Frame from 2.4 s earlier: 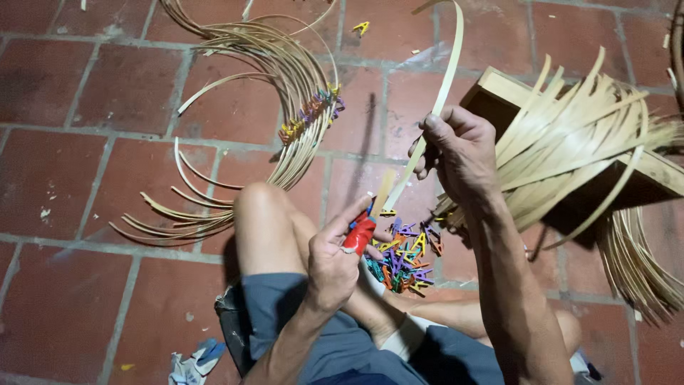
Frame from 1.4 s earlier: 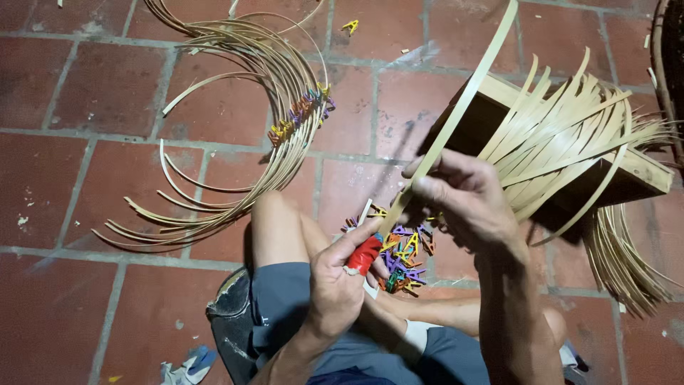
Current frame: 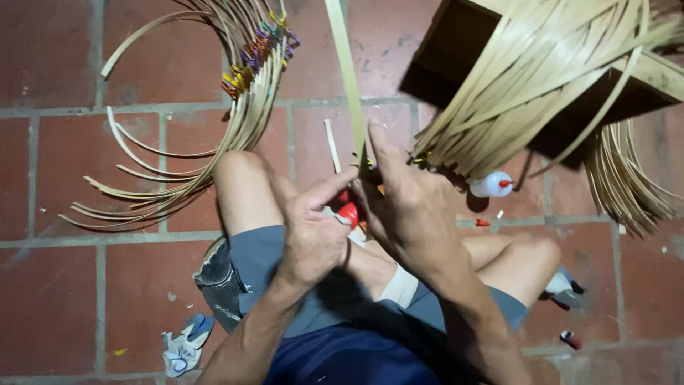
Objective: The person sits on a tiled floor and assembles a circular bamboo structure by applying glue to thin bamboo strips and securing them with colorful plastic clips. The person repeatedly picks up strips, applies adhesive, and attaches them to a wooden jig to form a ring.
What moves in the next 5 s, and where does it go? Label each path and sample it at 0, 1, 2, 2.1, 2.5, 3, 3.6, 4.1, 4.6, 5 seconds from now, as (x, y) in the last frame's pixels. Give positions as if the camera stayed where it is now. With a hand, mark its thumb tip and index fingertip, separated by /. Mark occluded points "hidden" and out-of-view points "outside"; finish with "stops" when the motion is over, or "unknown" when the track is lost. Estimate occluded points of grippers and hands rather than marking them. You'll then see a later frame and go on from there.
white glue bottle with red nozzle: (492, 185) (498, 185) (472, 193) (472, 193) (467, 193) (527, 184) (517, 196) stops
long bamboo strip: (348, 80) (370, 78) (384, 79) (381, 79) (378, 80) (367, 81) (356, 86) (376, 80) (418, 89) (420, 95)
curved bamboo strip: (332, 150) (339, 167) (335, 180) (333, 180) (339, 178) (349, 166) (370, 187) (346, 176) (346, 184) (351, 184)
orange plastic clip: hidden hidden hidden hidden hidden hidden hidden (424, 207) (414, 240) (413, 244)
left hand: (347, 218)/(356, 172) (373, 225)/(372, 186) (386, 239)/(380, 194) (385, 239)/(380, 192) (379, 235)/(373, 192) (359, 232)/(363, 194) (360, 241)/(358, 207) (364, 242)/(366, 213) (382, 265)/(381, 231) (377, 263)/(380, 229)
right hand: (352, 186)/(374, 122) (476, 199)/(514, 172) (473, 219)/(467, 163) (479, 217)/(466, 164) (473, 205)/(458, 166) (502, 191)/(536, 176) (463, 212)/(465, 198) (434, 218)/(433, 203) (432, 256)/(414, 223) (447, 258)/(432, 221)

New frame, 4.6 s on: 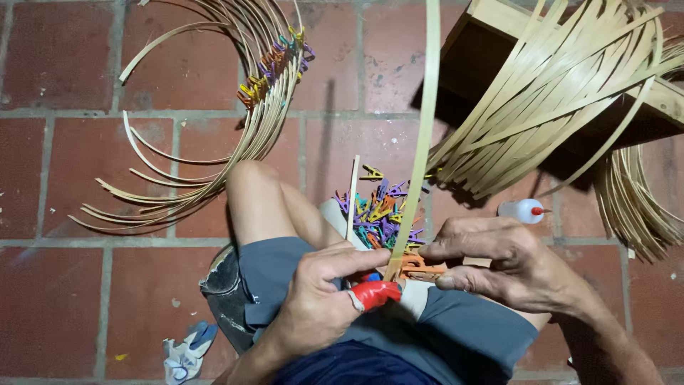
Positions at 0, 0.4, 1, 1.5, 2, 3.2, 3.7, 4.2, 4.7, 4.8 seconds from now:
long bamboo strip: (427, 118) (430, 124) (408, 122) (401, 120) (453, 124) outside (206, 38) hidden hidden hidden
curved bamboo strip: (352, 209) (358, 209) (368, 212) (361, 206) (347, 214) (138, 95) (90, 200) hidden hidden hidden
orange plastic clip: (419, 269) (417, 271) (408, 265) (404, 253) (419, 272) (1, 63) (221, 123) hidden hidden hidden
purple plastic clip: hidden hidden hidden (429, 195) (454, 201) outside (205, 114) (238, 107) stops
left hand: (386, 293)/(386, 257) (381, 291)/(385, 257) (369, 284)/(376, 262) (364, 275)/(371, 256) (378, 288)/(383, 269) (65, 171)/(73, 152) (224, 133)/(208, 128) (221, 120)/(224, 120) (290, 159)/(288, 154) (327, 172)/(327, 168)
right hand: (437, 288)/(419, 252) (451, 287)/(438, 248) (428, 211)/(422, 195) (450, 215)/(442, 200) (448, 207)/(447, 191) (454, 216)/(456, 201) (428, 246)/(429, 237) (560, 209)/(552, 209) (629, 103)/(620, 122) (655, 113)/(641, 128)

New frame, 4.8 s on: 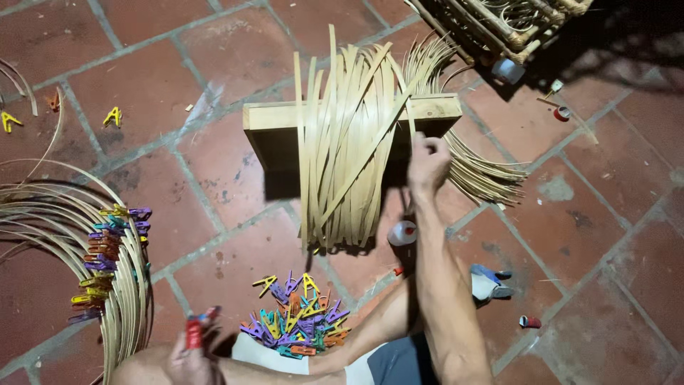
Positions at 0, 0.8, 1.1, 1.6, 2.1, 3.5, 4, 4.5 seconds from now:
long bamboo strip: (370, 152) (381, 113) (357, 104) hidden hidden (304, 117) (209, 225) (182, 159)
curved bamboo strip: hidden hidden hidden hidden hidden (271, 112) (126, 257) outside
long bamboo strip: (300, 144) (300, 144) (300, 144) (300, 144) (296, 147) (285, 170) (206, 180) (206, 180)
left hand: (208, 317)/(207, 313) (233, 314)/(240, 310) (233, 314)/(240, 309) (304, 228)/(305, 216) (305, 233)/(309, 222) (287, 224)/(283, 218) outside outside
right hand: (413, 135)/(416, 146) (383, 123)/(389, 119) (361, 111)/(365, 102) (343, 227)/(341, 221) (323, 232)/(327, 226) (329, 256)/(321, 253) (306, 336)/(298, 331) (243, 252)/(239, 247)

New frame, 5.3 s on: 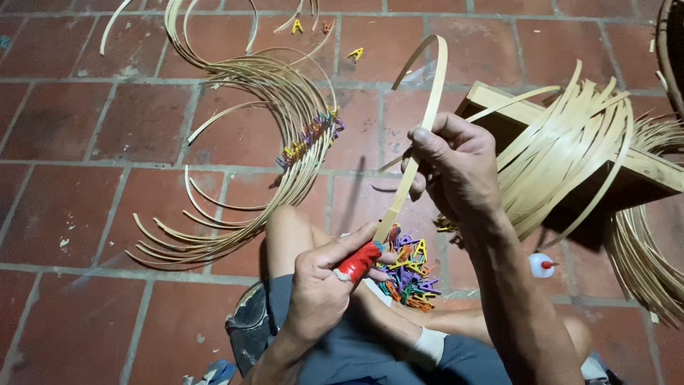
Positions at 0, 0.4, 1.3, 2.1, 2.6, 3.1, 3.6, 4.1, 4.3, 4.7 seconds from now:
white glue bottle with red nozzle: (541, 265) (541, 265) (541, 265) (541, 265) (516, 258) (448, 163) (436, 118) (453, 109) (476, 66) (507, 245)
long bamboo strip: (432, 112) (444, 108) (462, 80) (370, 167) (378, 163) (418, 155) (428, 155) (429, 145) stops
curved bamboo strip: (382, 232) (389, 224) (368, 186) (391, 256) (357, 226) (366, 219) (366, 224) (365, 223) (368, 225) (379, 254)
left hand: (366, 257)/(376, 226) (374, 255)/(381, 222) (377, 257)/(382, 227) (372, 279)/(369, 247) (383, 276)/(379, 244) (415, 281)/(409, 238) (422, 285)/(419, 240) (428, 282)/(421, 239) (424, 283)/(417, 245) (416, 265)/(416, 231)
right hand: (421, 133)/(417, 139) (433, 132)/(422, 134) (422, 220)/(428, 169) (508, 283)/(519, 280) (507, 263)/(526, 263) (481, 300)/(500, 243) (486, 293)/(494, 232) (512, 305)/(495, 233) (501, 285)/(514, 224) (487, 285)/(512, 274)

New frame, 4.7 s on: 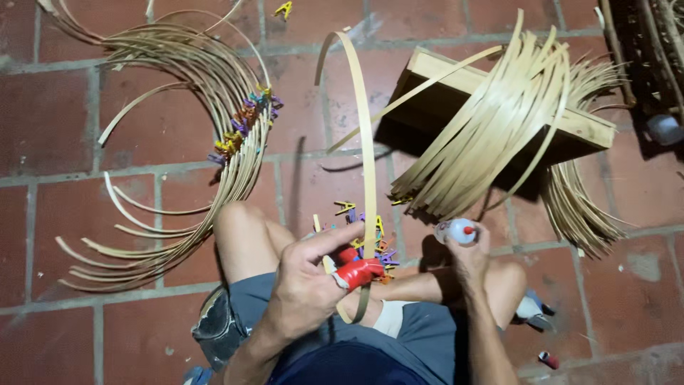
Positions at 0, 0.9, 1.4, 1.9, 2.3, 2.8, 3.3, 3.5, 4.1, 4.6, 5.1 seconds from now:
long bamboo strip: (366, 123) (351, 114) (361, 121) (390, 124) (379, 129) (412, 145) (423, 132) (427, 131) (22, 39) (193, 108) hidden
curved bamboo strip: (326, 262) (303, 235) (300, 231) (311, 234) (330, 221) (317, 227) (305, 232) (307, 234) outside (125, 257) hidden
yellow plastic clip: hidden hidden (401, 265) (395, 279) (395, 262) (405, 275) (405, 288) (405, 291) (101, 119) (220, 177) (224, 152)
orange plastic clip: hidden hidden hidden hidden hidden hidden (320, 254) (321, 265) (23, 122) (206, 175) (214, 167)
long bamboo strip: (417, 90) (417, 90) (417, 90) (417, 90) (417, 90) (417, 90) (417, 90) (417, 90) (417, 90) (417, 90) (407, 56)
left hand: (366, 270)/(364, 228) (345, 278)/(346, 239) (354, 293)/(354, 253) (365, 299)/(367, 260) (359, 288)/(361, 250) (369, 293)/(373, 276) (359, 300)/(360, 296) (357, 299)/(325, 304) (80, 158)/(71, 154) (210, 188)/(207, 183) (260, 152)/(258, 143)
right hand: (447, 235)/(469, 220) (376, 227)/(382, 223) (405, 285)/(400, 249) (411, 304)/(394, 256) (413, 225)/(410, 221) (431, 202)/(430, 205) (345, 265)/(343, 247) (351, 274)/(340, 245) (442, 218)/(440, 209) (393, 178)/(393, 174) (361, 179)/(357, 175)

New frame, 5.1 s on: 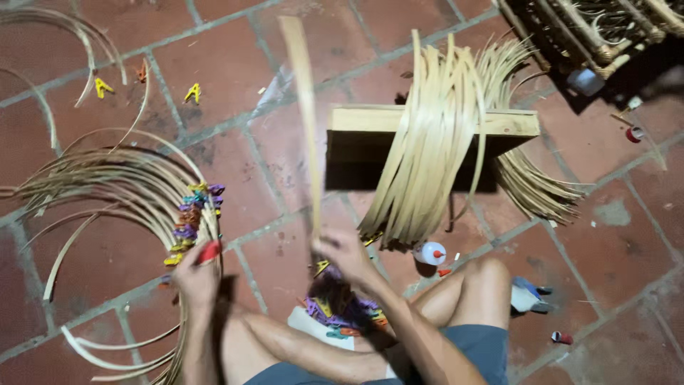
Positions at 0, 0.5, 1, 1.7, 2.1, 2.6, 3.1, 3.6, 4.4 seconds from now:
long bamboo strip: (310, 139) (511, 176) (467, 144) (419, 226) (342, 222) (310, 268) (322, 310) (212, 291) (303, 246)
curved bamboo strip: hidden (397, 131) (353, 273) (341, 299) outside outside (335, 343) (349, 374) (366, 321)
left hand: (212, 249)/(207, 240) (392, 154)/(386, 154) (341, 286)/(343, 279) (326, 342)/(323, 311) (306, 367)/(301, 333) (312, 363)/(308, 325) outside/(316, 359) (334, 353)/(316, 316) (357, 352)/(343, 306)
right hand: (318, 247)/(314, 242) (454, 282)/(447, 276) (453, 145)/(441, 142) (421, 185)/(410, 183) (350, 171)/(341, 168) (340, 185)/(332, 184) (351, 358)/(334, 301) (330, 331)/(297, 288) (417, 254)/(447, 242)

